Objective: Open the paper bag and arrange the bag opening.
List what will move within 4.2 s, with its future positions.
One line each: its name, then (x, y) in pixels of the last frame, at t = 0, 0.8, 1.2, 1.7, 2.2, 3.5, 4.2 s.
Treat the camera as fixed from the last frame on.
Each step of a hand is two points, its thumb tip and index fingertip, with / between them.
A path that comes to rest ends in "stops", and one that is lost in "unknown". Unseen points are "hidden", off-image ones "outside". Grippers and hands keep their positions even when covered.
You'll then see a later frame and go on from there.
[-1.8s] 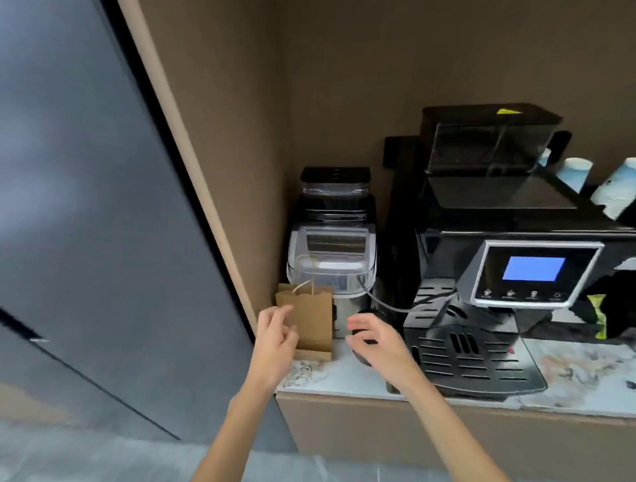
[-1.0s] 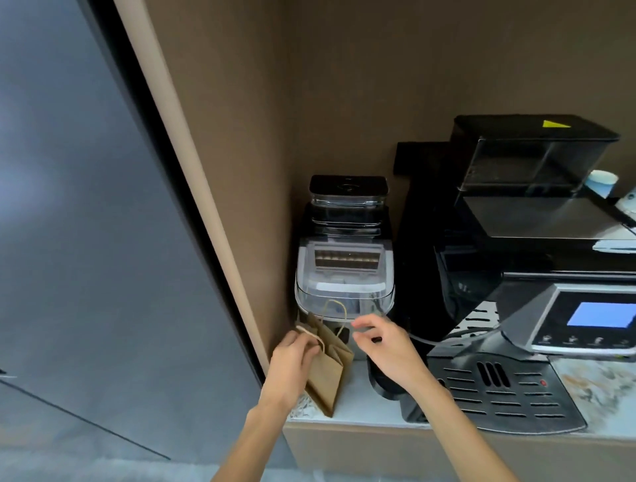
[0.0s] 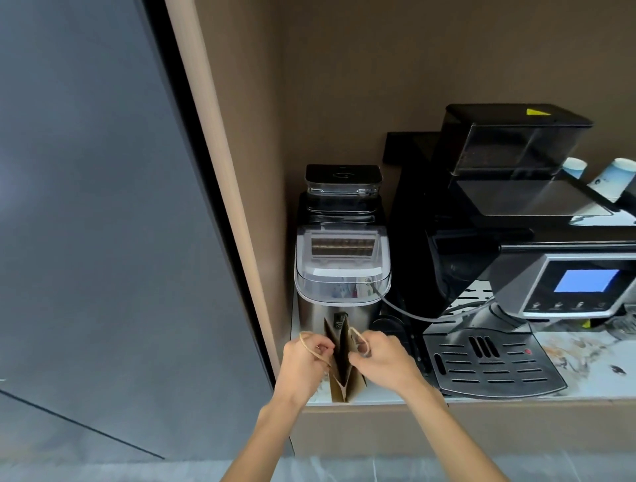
brown paper bag with handles: (343, 364) (352, 348) (352, 342) (352, 348) (367, 373) (351, 378) (377, 402)
left hand: (324, 351)/(333, 352) (294, 341)/(313, 335) (303, 336)/(319, 335) (316, 325)/(334, 323) (343, 344)/(361, 345) (310, 350)/(324, 346) (325, 390)/(336, 387)
right hand: (351, 355)/(364, 358) (397, 337)/(410, 346) (378, 336)/(397, 281) (384, 319)/(374, 320) (360, 370)/(353, 373) (337, 368)/(334, 377) (400, 414)/(408, 423)

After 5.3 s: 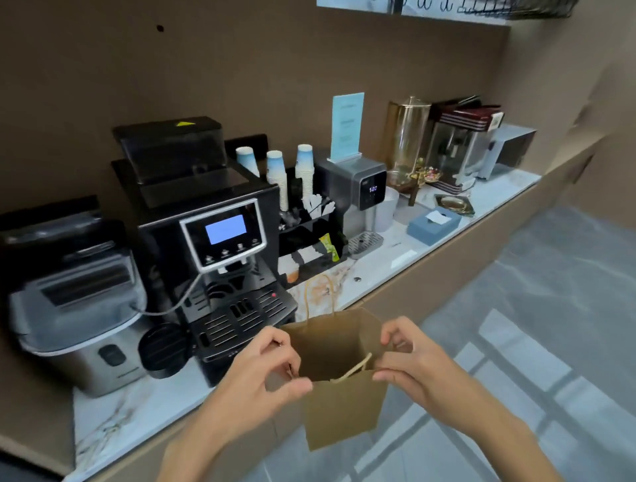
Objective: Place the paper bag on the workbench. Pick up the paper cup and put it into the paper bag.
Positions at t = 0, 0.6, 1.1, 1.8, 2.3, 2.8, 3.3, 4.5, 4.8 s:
brown paper bag with handles: (338, 378) (394, 305) (370, 263) (338, 254) (335, 244) (327, 237) stops
left hand: (310, 382)/(292, 381) (368, 314)/(366, 287) (353, 269)/(353, 245) (319, 256)/(311, 247) (326, 249)/(308, 235) (327, 248)/(305, 234) (325, 246)/(306, 232) stops
right hand: (373, 371)/(381, 379) (423, 304)/(427, 313) (384, 257)/(394, 261) (357, 245)/(344, 235) (345, 242)/(332, 224) (336, 237)/(323, 220) (338, 230)/(325, 216) (242, 156)/(243, 153) (240, 153)/(244, 153)

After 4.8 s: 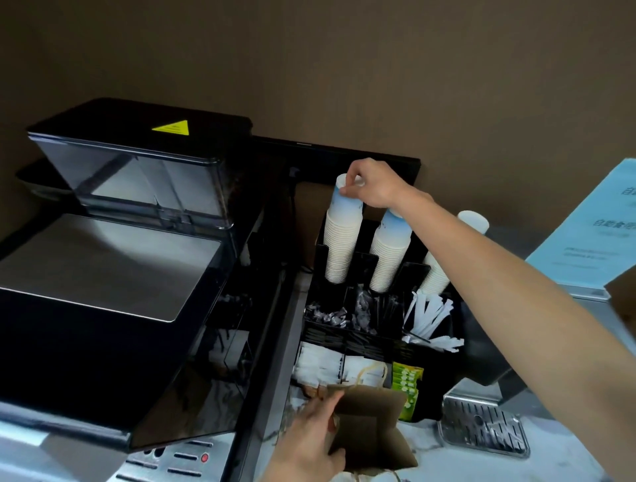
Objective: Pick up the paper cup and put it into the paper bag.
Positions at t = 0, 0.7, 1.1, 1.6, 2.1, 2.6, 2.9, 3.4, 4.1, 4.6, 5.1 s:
brown paper bag with handles: (370, 432) (371, 431) (367, 431) (369, 441) (365, 461) (364, 467) (367, 457) (360, 447) (365, 443) stops
blue and white paper cup: (347, 197) (363, 161) (389, 231) (394, 384) (367, 416) (354, 421) (365, 410) (361, 426) (358, 441) (347, 443) (345, 438)
left hand: (348, 446)/(345, 379) (349, 446)/(346, 382) (346, 446)/(344, 385) (346, 446)/(345, 387) (341, 449)/(343, 407) (345, 450)/(351, 398) (346, 443)/(346, 383) (330, 425)/(337, 383) (336, 451)/(342, 383) stops
right hand: (339, 188)/(349, 189) (361, 144)/(373, 143) (414, 228)/(422, 210) (419, 414)/(403, 370) (389, 457)/(384, 381) (361, 445)/(350, 394) (366, 434)/(375, 424) (350, 462)/(380, 428) (374, 420)/(371, 423) (361, 432)/(360, 425) (362, 423)/(355, 416)

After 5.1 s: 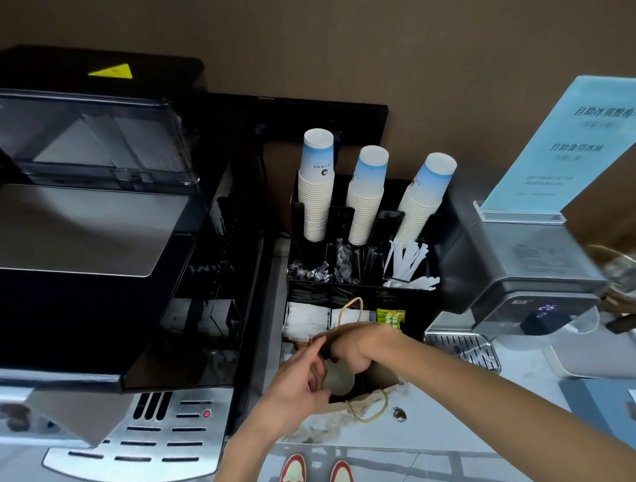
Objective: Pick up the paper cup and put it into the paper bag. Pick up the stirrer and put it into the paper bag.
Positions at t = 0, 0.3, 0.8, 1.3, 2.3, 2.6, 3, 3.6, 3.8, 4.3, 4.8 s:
thin black stirrer: hidden hidden hidden (398, 271) (392, 364) (344, 378) (335, 378) hidden hidden hidden hidden
right hand: (352, 363)/(345, 359) (353, 352)/(343, 336) (397, 276)/(395, 264) (405, 276)/(401, 272) (419, 350)/(421, 351) (379, 358)/(374, 371) (343, 356)/(338, 358) (335, 385)/(329, 370) (339, 364)/(334, 366) (390, 348)/(382, 337) (400, 383)/(382, 359)

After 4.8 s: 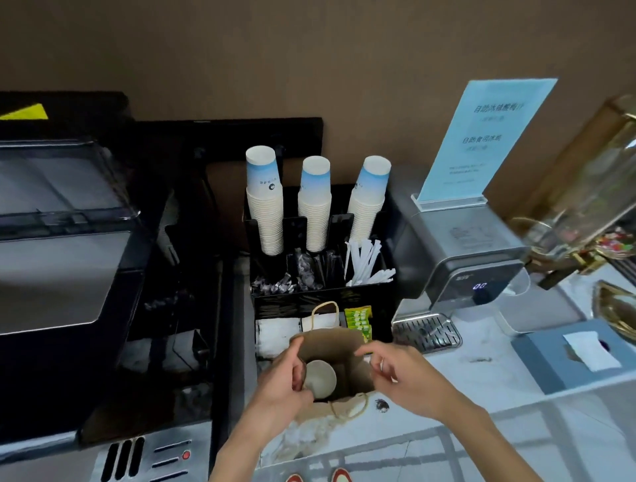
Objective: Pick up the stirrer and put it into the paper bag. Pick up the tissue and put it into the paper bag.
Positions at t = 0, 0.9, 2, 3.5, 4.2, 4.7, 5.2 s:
brown paper bag with handles: (333, 374) (503, 376) (539, 347) (546, 351) (559, 350) (550, 349) (564, 351)
blue and white paper cup: (319, 379) (484, 379) (531, 355) stops
white tissue: (591, 350) (591, 350) (595, 352) (615, 328) (561, 360) hidden hidden
left hand: (308, 394)/(306, 332) (477, 391)/(465, 329) (509, 370)/(520, 317) (542, 371)/(537, 321) (537, 373)/(527, 320) (532, 374)/(521, 320) (537, 375)/(522, 319)
right hand: (374, 375)/(354, 356) (546, 387)/(528, 361) (602, 344)/(610, 351) (606, 322)/(603, 328) (544, 336)/(539, 341) unknown

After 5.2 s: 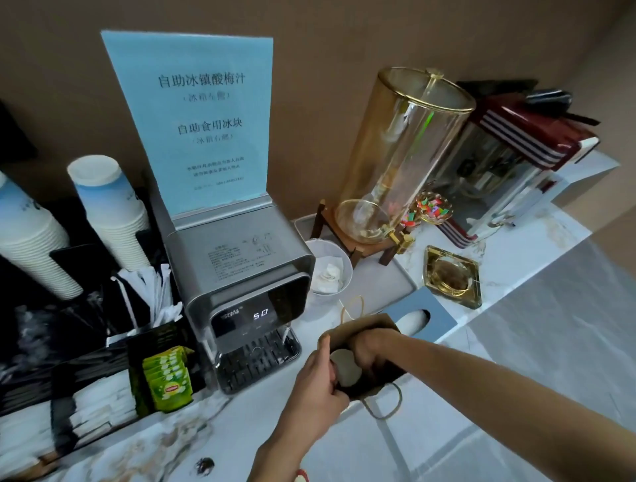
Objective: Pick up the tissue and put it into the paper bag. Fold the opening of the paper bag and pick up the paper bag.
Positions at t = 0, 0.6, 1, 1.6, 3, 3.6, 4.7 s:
brown paper bag with handles: (363, 358) (357, 353) (359, 360) (352, 366) (341, 368) (341, 374) (358, 389)
left hand: (337, 394)/(327, 329) (331, 376)/(327, 319) (346, 369)/(321, 308) (348, 391)/(336, 367) (342, 385)/(334, 342) (334, 361)/(337, 354) (339, 326)/(343, 320)
right hand: (368, 360)/(364, 356) (431, 343)/(417, 333) (376, 380)/(388, 338) (374, 378)/(374, 349) (350, 386)/(347, 346) (345, 358)/(344, 346) (361, 332)/(352, 316)

